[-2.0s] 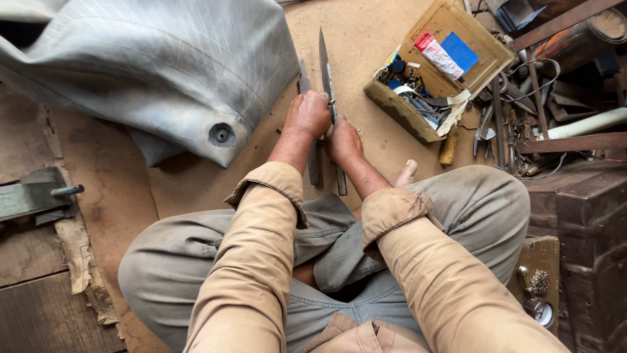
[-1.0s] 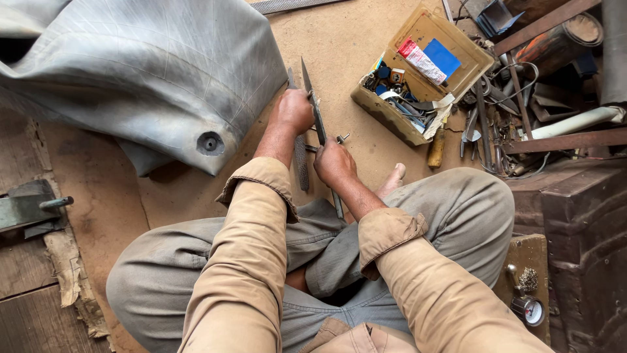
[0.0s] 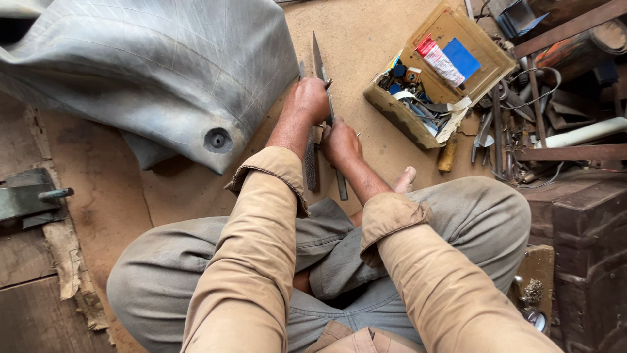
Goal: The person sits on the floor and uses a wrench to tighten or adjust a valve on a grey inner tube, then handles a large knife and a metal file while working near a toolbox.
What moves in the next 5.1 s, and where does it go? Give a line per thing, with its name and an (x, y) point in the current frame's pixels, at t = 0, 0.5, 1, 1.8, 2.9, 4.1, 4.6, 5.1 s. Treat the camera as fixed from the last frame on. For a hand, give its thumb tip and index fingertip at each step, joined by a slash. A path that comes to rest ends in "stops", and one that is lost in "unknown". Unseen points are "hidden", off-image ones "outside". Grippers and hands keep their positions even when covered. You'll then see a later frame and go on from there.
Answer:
long pointed knife-like metal blade: (329, 112) (328, 103) (335, 131) (333, 124) (335, 108) (341, 129) stops
left hand: (316, 97)/(319, 96) (324, 98)/(319, 94) (327, 95)/(315, 97) (332, 91)/(320, 100) (327, 101)/(320, 106) (329, 98)/(323, 107) stops
right hand: (327, 126)/(333, 127) (325, 122)/(334, 124) (334, 148)/(342, 149) (332, 136)/(339, 141) (332, 126)/(341, 127) (339, 145)/(348, 150) (338, 141)/(346, 147) (339, 137)/(347, 143)

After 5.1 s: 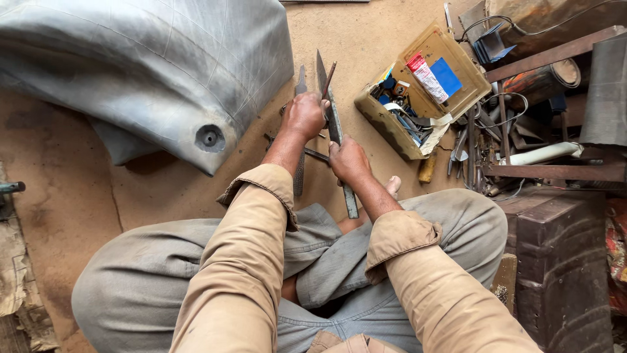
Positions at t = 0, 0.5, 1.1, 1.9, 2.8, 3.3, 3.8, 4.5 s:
thin rusty metal hand tool: (324, 93) (323, 94) (324, 94) (318, 90) (316, 89) (320, 90) (314, 87) (312, 87)
right hand: (332, 142)/(338, 148) (329, 139)/(335, 145) (327, 132)/(332, 138) (325, 136)/(332, 143) (325, 152)/(330, 157) (325, 139)/(330, 148) (326, 133)/(329, 139) (323, 147)/(328, 155)

